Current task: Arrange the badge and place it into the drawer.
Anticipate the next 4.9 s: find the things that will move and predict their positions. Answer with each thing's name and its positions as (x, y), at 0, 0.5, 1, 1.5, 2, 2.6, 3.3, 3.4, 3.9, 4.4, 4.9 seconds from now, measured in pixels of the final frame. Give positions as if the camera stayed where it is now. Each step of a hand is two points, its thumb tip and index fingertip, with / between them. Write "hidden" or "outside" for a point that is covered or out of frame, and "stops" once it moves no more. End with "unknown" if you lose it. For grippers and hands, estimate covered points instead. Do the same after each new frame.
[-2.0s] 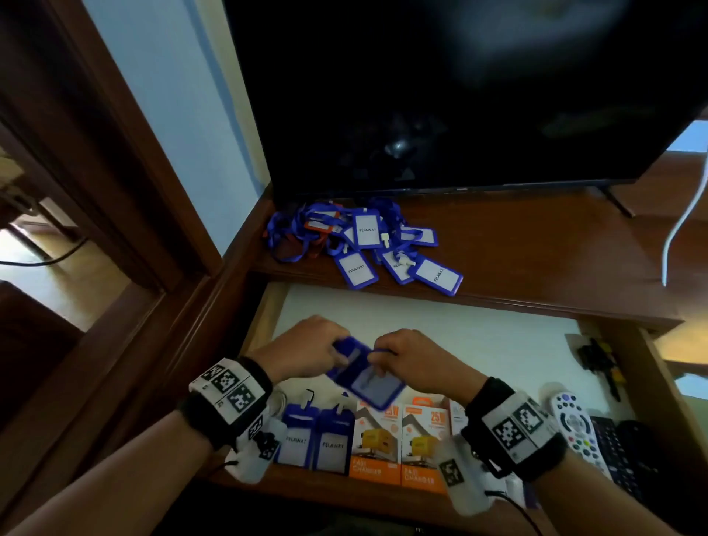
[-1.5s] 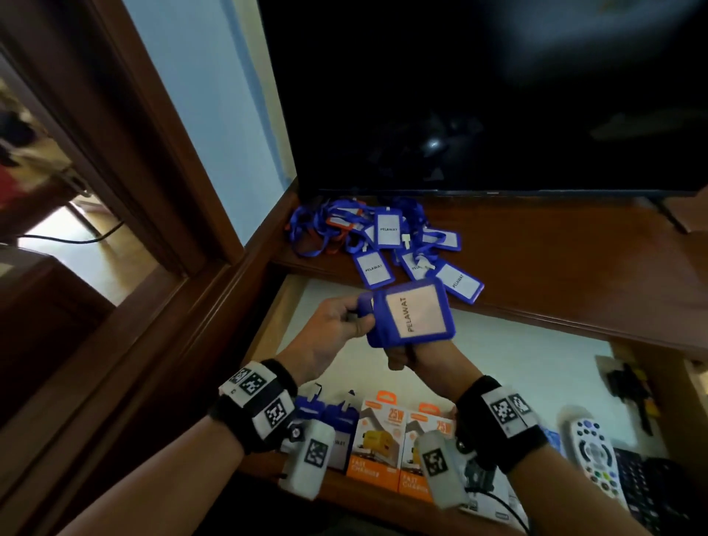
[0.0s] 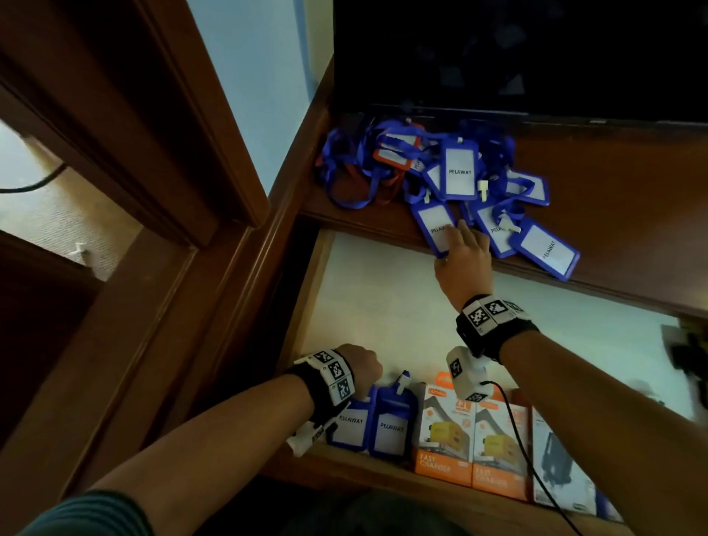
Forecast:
blue PELAWAT badge with lanyard: (437, 227) (475, 207) (649, 106) outside outside outside outside outside outside outside outside
left hand: (368, 394)/(357, 378) (409, 263)/(413, 235) (421, 215)/(417, 178) (425, 202)/(420, 164) outside outside outside outside outside (662, 354)/(635, 347) (617, 280)/(594, 270)
right hand: (442, 260)/(450, 232) (483, 217)/(479, 222) (664, 117)/(654, 111) outside outside outside outside outside outside outside (700, 383)/(695, 417)

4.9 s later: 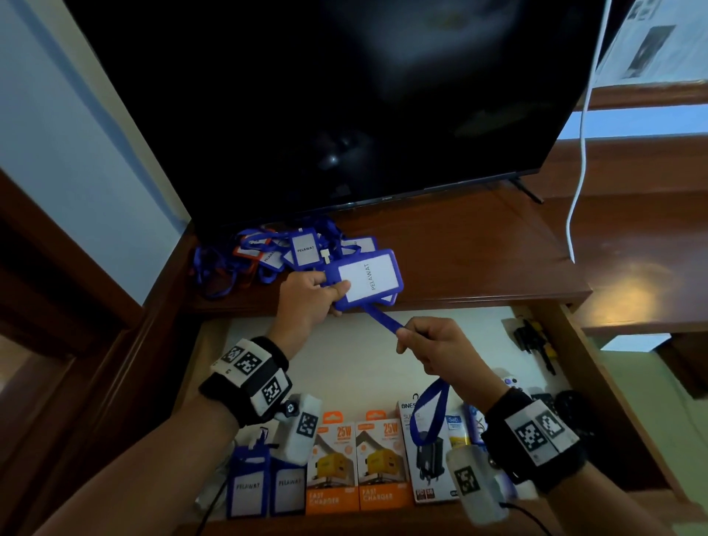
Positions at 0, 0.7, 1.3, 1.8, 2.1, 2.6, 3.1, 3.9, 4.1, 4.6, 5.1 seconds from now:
blue PELAWAT badge with lanyard: (364, 279) (395, 368) (380, 285) (359, 374) (357, 377) (330, 324) (302, 347) (277, 465) (287, 474) stops
blue PELAWAT badge with lanyard: (305, 249) (305, 249) (305, 249) (305, 249) (305, 249) (305, 249) (305, 249) (297, 241) (299, 243) (299, 229) (323, 211)
left hand: (346, 284)/(340, 283) (372, 349)/(375, 350) (352, 290)/(359, 292) (340, 360)/(336, 361) (330, 363)/(337, 356) (302, 326)/(313, 315) (276, 346)/(282, 341) (283, 437)/(266, 428) (290, 447)/(281, 440) (285, 437)/(292, 418) (280, 306)/(273, 275)
right hand: (398, 328)/(400, 351) (397, 320)/(404, 330) (384, 326)/(388, 350) (359, 344)/(373, 364) (350, 331)/(360, 349) (321, 334)/(320, 341) (319, 347)/(311, 354) (284, 250)/(301, 228) (283, 253)/(303, 231) (279, 244)/(303, 212) (303, 208)/(330, 184)

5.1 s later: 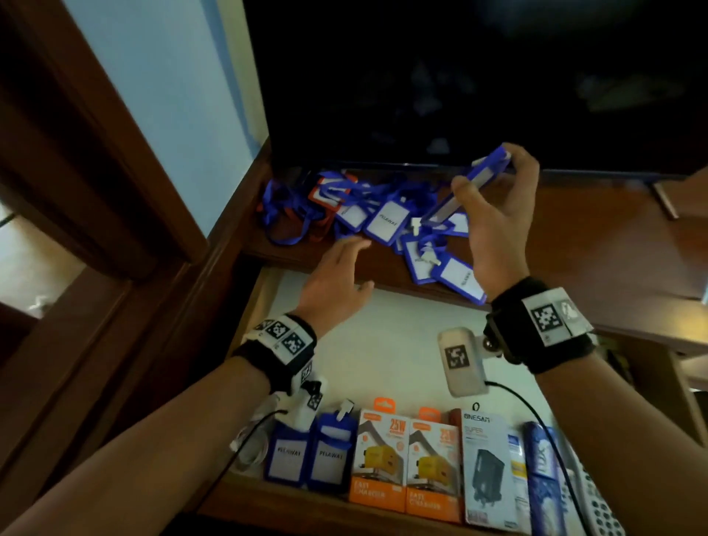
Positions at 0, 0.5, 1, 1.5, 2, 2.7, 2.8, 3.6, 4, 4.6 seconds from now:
blue PELAWAT badge with lanyard: (469, 186) (570, 264) (589, 403) (540, 411) (554, 435) (543, 388) (539, 392) (471, 393) (409, 314) (454, 380)
left hand: (369, 282)/(368, 242) (501, 264)/(495, 265) (441, 285)/(451, 260) (539, 368)/(534, 381) (546, 385)/(555, 372) (515, 359)/(492, 329) (511, 369)/(499, 336) (438, 383)/(449, 372) (378, 331)/(377, 317) (424, 369)/(421, 366)
right hand: (457, 179)/(493, 152) (603, 257)/(590, 206) (573, 371)/(568, 359) (511, 391)/(528, 352) (563, 371)/(551, 350) (558, 382)/(544, 389) (553, 386)/(546, 396) (477, 382)/(476, 392) (465, 373)/(464, 391) (462, 368)/(462, 387)

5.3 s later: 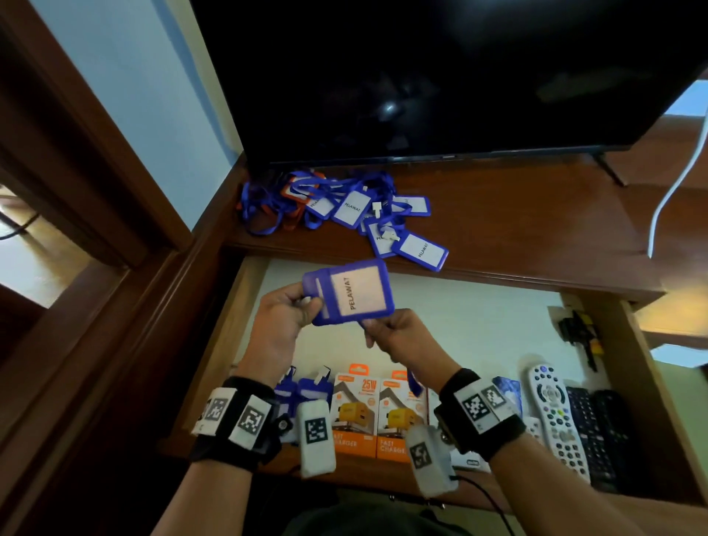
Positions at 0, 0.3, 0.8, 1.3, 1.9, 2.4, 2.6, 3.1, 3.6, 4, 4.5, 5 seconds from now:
blue PELAWAT badge with lanyard: (350, 292) (332, 302) (352, 348) (349, 279) (316, 313) (267, 400) (269, 406) (274, 414) (276, 405) stops
blue PELAWAT badge with lanyard: (352, 207) (352, 207) (352, 207) (352, 207) (352, 207) (352, 207) (351, 207) (350, 206) (349, 209) (387, 249) (464, 274) (519, 317)
left hand: (324, 299)/(333, 287) (307, 307)/(312, 307) (326, 332)/(340, 319) (321, 282)/(335, 269) (289, 304)/(298, 296) (282, 365)/(273, 365) (280, 373)/(272, 370) (287, 379)/(287, 372) (294, 355)/(301, 342) (349, 263)/(339, 217) (388, 209)/(384, 212) (396, 239)/(412, 226)
right hand: (366, 321)/(369, 344) (323, 341)/(332, 354) (351, 298)/(361, 321) (337, 296)/(336, 310) (347, 300)/(343, 314) (347, 213)/(358, 198) (342, 214)/(366, 185) (351, 202)/(367, 181) (365, 196)/(364, 182) (387, 227)/(369, 212) (463, 247)/(448, 228) (540, 303)/(538, 272)

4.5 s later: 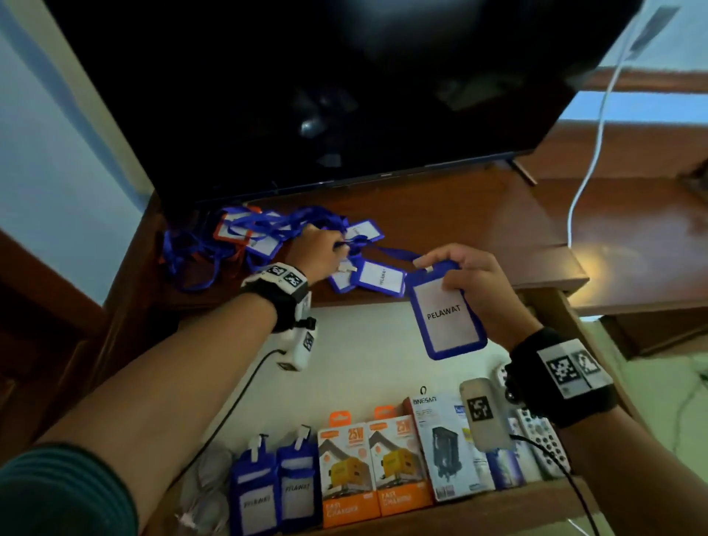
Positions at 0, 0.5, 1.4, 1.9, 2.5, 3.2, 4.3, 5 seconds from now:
blue PELAWAT badge with lanyard: (446, 311) (510, 343) (533, 383) (573, 391) (585, 420) (568, 411) (613, 444) (586, 402)
left hand: (344, 244)/(339, 246) (360, 275)/(373, 259) (502, 347)/(499, 337) (507, 351)/(500, 334) (504, 396)/(490, 370) (469, 393)/(464, 396) (497, 404)/(505, 403) (464, 372)/(459, 385)
right hand: (441, 285)/(422, 266) (520, 327)/(513, 297) (508, 353)/(513, 348) (536, 364)/(510, 353) (535, 387)/(547, 403) (535, 390)/(528, 405) (519, 386)/(530, 401) (513, 405)/(528, 435)

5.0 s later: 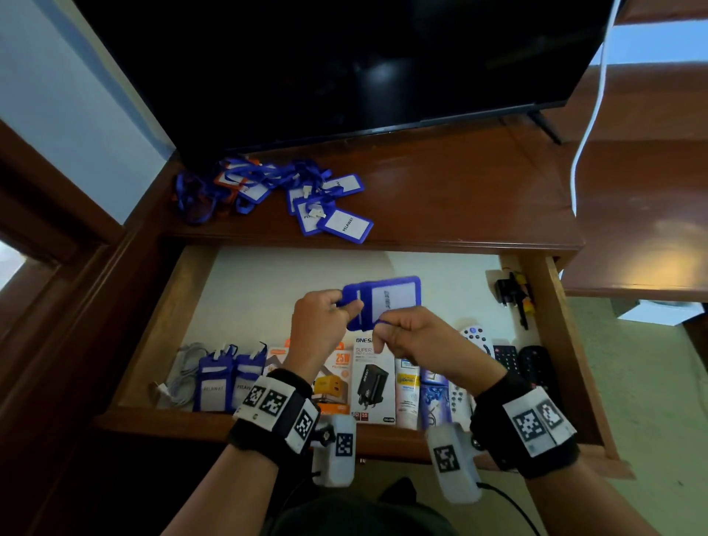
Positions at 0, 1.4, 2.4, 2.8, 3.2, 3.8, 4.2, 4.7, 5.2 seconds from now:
blue PELAWAT badge with lanyard: (382, 303) (206, 275) (204, 360) (183, 331) (183, 331) (183, 331) (183, 331) (183, 331) hidden
blue PELAWAT badge with lanyard: (346, 225) (346, 225) (344, 230) (335, 241) (318, 252) (292, 300) (260, 285) (298, 260) (344, 258)
left hand: (359, 298)/(354, 310) (231, 295)/(244, 291) (242, 361)/(245, 354) (288, 281)/(289, 277) (304, 224)/(311, 228) (300, 264)/(316, 255) (254, 245)/(271, 231) (281, 226)/(286, 211) (316, 234)/(317, 223)
right hand: (377, 324)/(379, 350) (301, 300)/(291, 312) (354, 245)/(357, 229) (342, 253)/(341, 252) (333, 275)/(326, 249) (336, 261)/(319, 212) (292, 246)/(291, 243) (335, 231)/(331, 239) (350, 261)/(347, 264)

